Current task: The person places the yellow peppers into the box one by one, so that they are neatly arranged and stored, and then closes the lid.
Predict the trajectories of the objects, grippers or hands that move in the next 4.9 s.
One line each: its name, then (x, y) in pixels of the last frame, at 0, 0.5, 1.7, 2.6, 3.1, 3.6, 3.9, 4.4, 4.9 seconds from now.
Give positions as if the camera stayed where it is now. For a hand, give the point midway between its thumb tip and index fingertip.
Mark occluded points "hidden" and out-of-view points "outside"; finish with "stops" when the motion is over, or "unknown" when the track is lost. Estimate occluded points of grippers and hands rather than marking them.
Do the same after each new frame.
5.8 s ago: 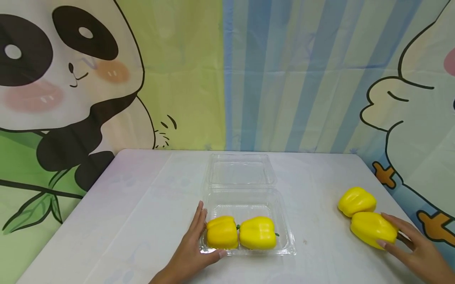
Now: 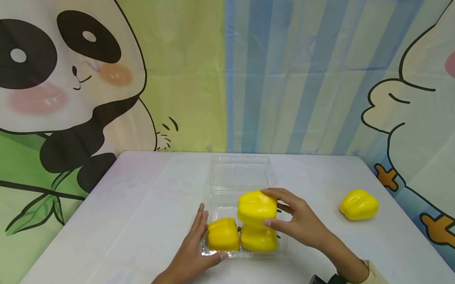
yellow bell pepper: (257, 208) (248, 204) (226, 202) (226, 201) (226, 201) (227, 201) (226, 201) (224, 206) (224, 206)
right hand: (261, 207) (251, 203) (227, 199) (226, 198) (226, 199) (227, 199) (227, 200) (224, 205) (225, 203)

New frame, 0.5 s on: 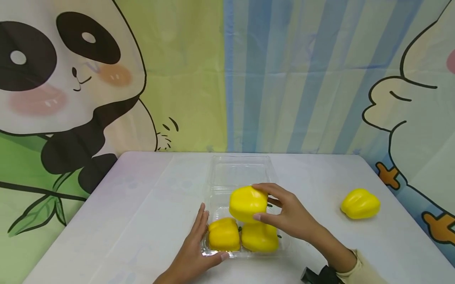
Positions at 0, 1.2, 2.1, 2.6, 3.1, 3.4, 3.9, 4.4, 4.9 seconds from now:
yellow bell pepper: (248, 204) (226, 202) (226, 201) (227, 201) (227, 201) (226, 201) (225, 206) stops
right hand: (251, 202) (227, 199) (227, 198) (226, 199) (227, 199) (228, 200) (225, 205) (225, 203) (228, 203)

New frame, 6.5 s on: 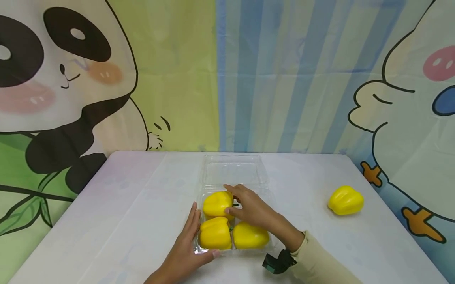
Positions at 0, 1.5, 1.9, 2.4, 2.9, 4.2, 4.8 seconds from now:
right hand: (223, 200) (261, 190) (278, 188) (303, 185) (338, 181) (351, 188) (351, 192)

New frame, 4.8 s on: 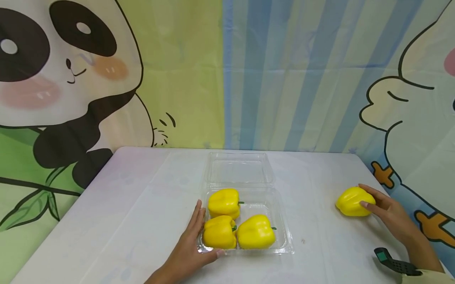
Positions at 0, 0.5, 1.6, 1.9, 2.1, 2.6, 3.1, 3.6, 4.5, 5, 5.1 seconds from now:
yellow bell pepper: (355, 202) (354, 202) (349, 201) (346, 200) (344, 198) (337, 195) (325, 194) (316, 195) (309, 195) (300, 194) (298, 194)
right hand: (361, 194) (359, 194) (354, 193) (352, 193) (350, 192) (343, 187) (330, 187) (321, 190) (314, 188) (305, 188) (303, 188)

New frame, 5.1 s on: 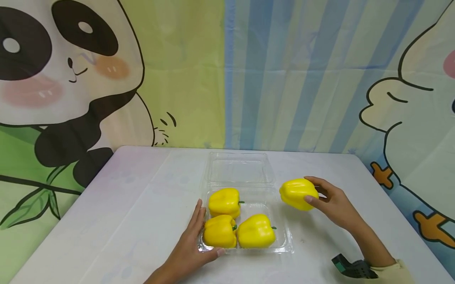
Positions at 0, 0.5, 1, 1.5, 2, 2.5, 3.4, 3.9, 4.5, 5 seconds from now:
yellow bell pepper: (299, 194) (291, 195) (284, 195) (273, 196) (265, 198) (262, 198) (263, 199) (261, 200) stops
right hand: (303, 188) (295, 189) (287, 189) (278, 190) (269, 192) (265, 193) (264, 194) (260, 195) stops

